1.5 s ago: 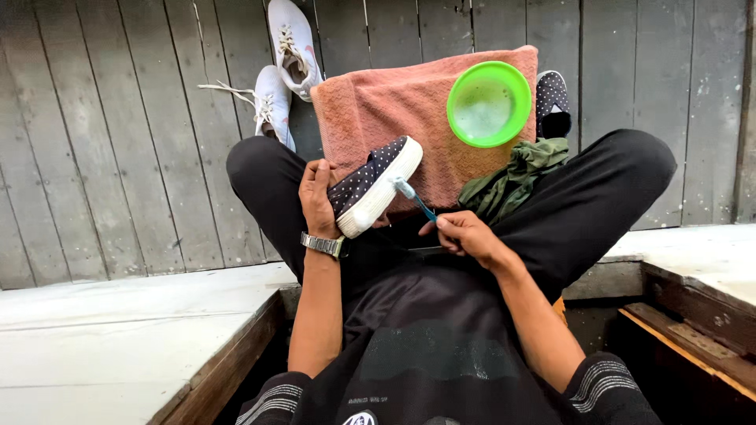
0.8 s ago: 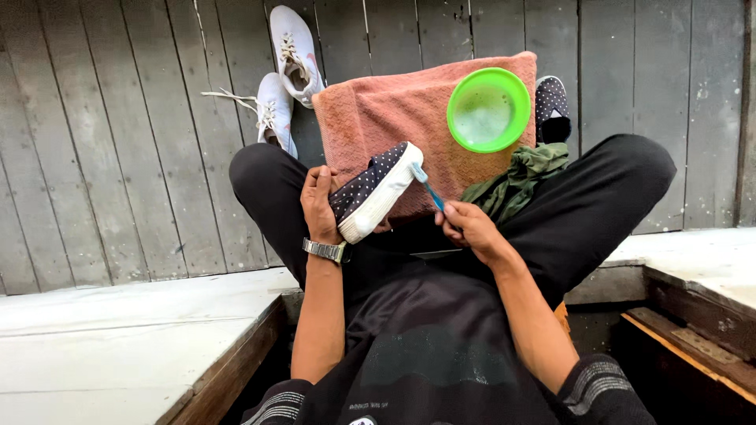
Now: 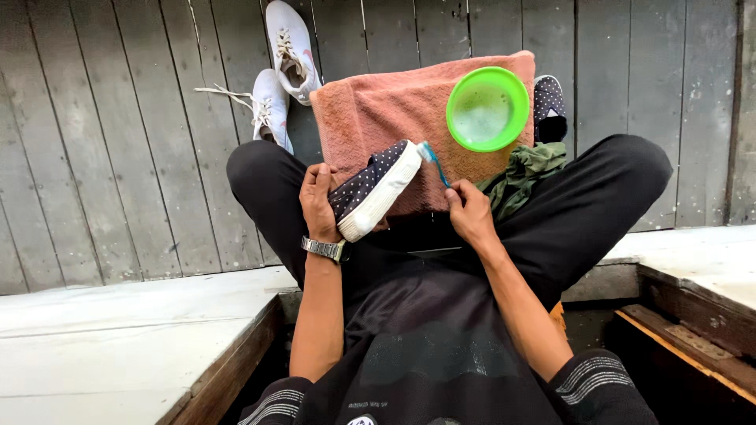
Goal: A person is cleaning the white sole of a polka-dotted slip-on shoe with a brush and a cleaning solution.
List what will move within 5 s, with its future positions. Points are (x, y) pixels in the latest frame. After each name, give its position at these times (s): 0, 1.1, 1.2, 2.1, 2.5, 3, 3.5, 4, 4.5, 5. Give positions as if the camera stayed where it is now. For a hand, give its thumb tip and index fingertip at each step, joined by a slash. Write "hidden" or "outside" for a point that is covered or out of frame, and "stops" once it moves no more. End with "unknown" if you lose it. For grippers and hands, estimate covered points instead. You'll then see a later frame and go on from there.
navy polka-dot slip-on shoe: (374, 189) (375, 187) (375, 188) (375, 192) (376, 191) (381, 172) (383, 153) (383, 161) stops
left hand: (322, 167)/(332, 170) (322, 167)/(331, 170) (322, 166)/(331, 170) (327, 165)/(335, 171) (330, 160)/(338, 163) (343, 129)/(349, 136) (359, 102)/(361, 108) (346, 114)/(354, 121) (341, 111)/(346, 117) (350, 114)/(354, 118)
right hand: (450, 191)/(446, 192) (446, 189)/(444, 189) (439, 194)/(438, 195) (444, 198)/(443, 201) (441, 201)/(439, 203) (445, 199)/(443, 200) (443, 189)/(443, 192) (442, 191)/(434, 191) (440, 191)/(431, 194) (438, 199)/(428, 201)

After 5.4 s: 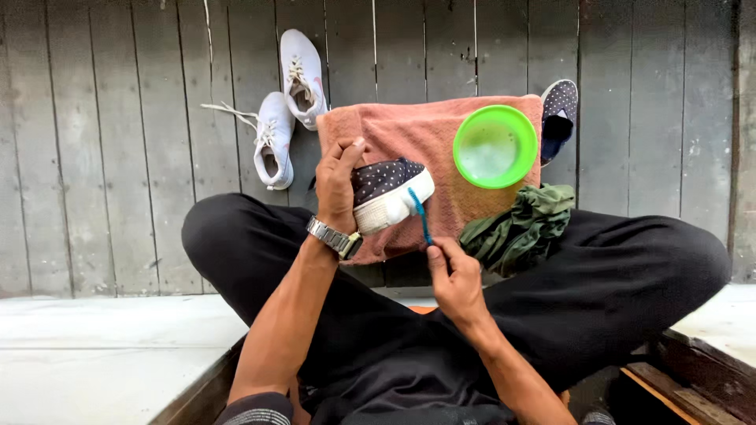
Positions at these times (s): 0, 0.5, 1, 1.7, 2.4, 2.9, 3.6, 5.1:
right hand: (434, 247)/(423, 247) (447, 243)/(434, 242) (439, 242)/(428, 238) (440, 249)/(428, 243) (444, 256)/(443, 247) (442, 260)/(439, 249) (454, 252)/(457, 241) (455, 256)/(453, 244)

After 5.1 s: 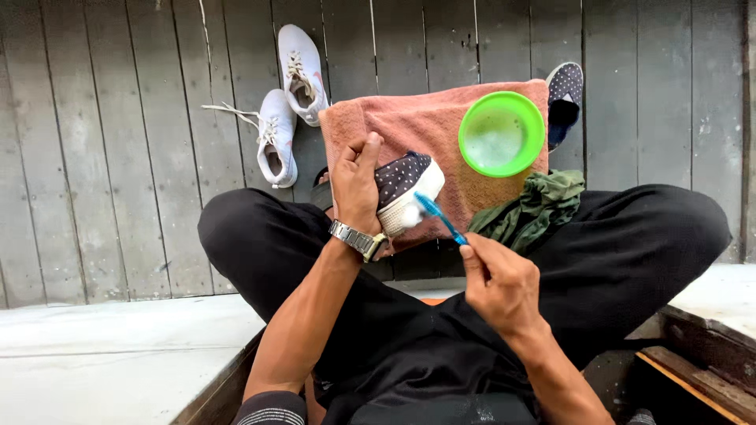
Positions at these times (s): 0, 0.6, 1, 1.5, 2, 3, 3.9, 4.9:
blue toothbrush: (443, 220) (438, 228) (424, 232) (447, 220) (446, 211) (444, 210) (449, 208) (427, 243)
right hand: (465, 247)/(463, 236) (461, 248)/(457, 240) (450, 247)/(447, 241) (471, 234)/(470, 229) (470, 222)/(470, 218) (470, 214)/(469, 213) (481, 205)/(478, 207) (453, 256)/(453, 245)

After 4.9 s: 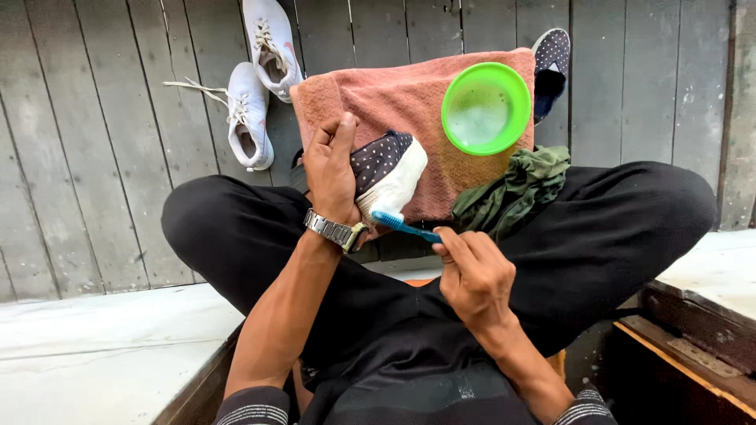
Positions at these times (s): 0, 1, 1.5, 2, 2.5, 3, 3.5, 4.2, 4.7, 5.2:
blue toothbrush: (409, 229) (431, 208) (416, 220) (424, 213) (423, 216) (417, 223) (422, 220) (423, 211) (415, 213) (445, 198)
right hand: (436, 242)/(436, 230) (457, 232)/(461, 219) (445, 244)/(447, 231) (455, 237)/(455, 224) (451, 238)/(453, 229) (450, 245)/(451, 236) (454, 240)/(456, 228) (455, 233)/(458, 222) (446, 234)/(450, 225) (473, 223)/(475, 214)

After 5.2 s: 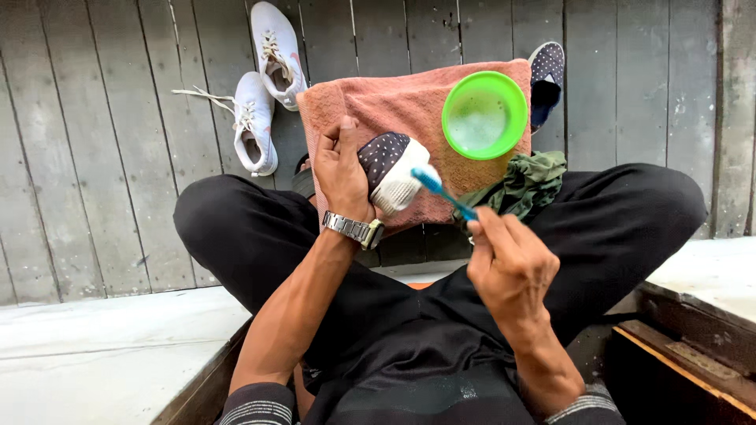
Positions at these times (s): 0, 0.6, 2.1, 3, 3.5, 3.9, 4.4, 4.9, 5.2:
navy polka-dot slip-on shoe: (392, 171) (389, 170) (391, 171) (386, 175) (382, 175) stops
blue toothbrush: (446, 196) (422, 219) (432, 188) (417, 204) (422, 197) (413, 199) (409, 206) (429, 204) (440, 198)
right hand: (474, 219)/(475, 211) (451, 231)/(452, 221) (465, 207)/(464, 201) (442, 220)/(437, 211) (437, 221)/(425, 224) (429, 226)/(415, 232) (427, 226)/(417, 234) (451, 223)/(445, 240) (459, 214)/(447, 234)

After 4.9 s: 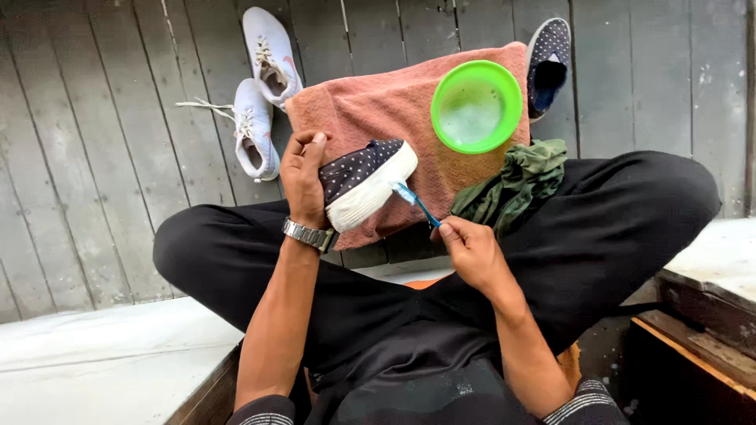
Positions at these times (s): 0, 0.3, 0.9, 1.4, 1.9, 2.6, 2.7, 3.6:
blue toothbrush: (419, 205) (430, 199) (436, 184) (416, 191) (426, 177) (410, 199) (424, 181) (423, 175)
right hand: (442, 223)/(438, 241) (451, 214)/(439, 235) (453, 207)/(444, 219) (427, 216)/(423, 216) (434, 204)/(430, 211) (421, 220)/(415, 228) (434, 208)/(429, 218) (435, 202)/(429, 211)

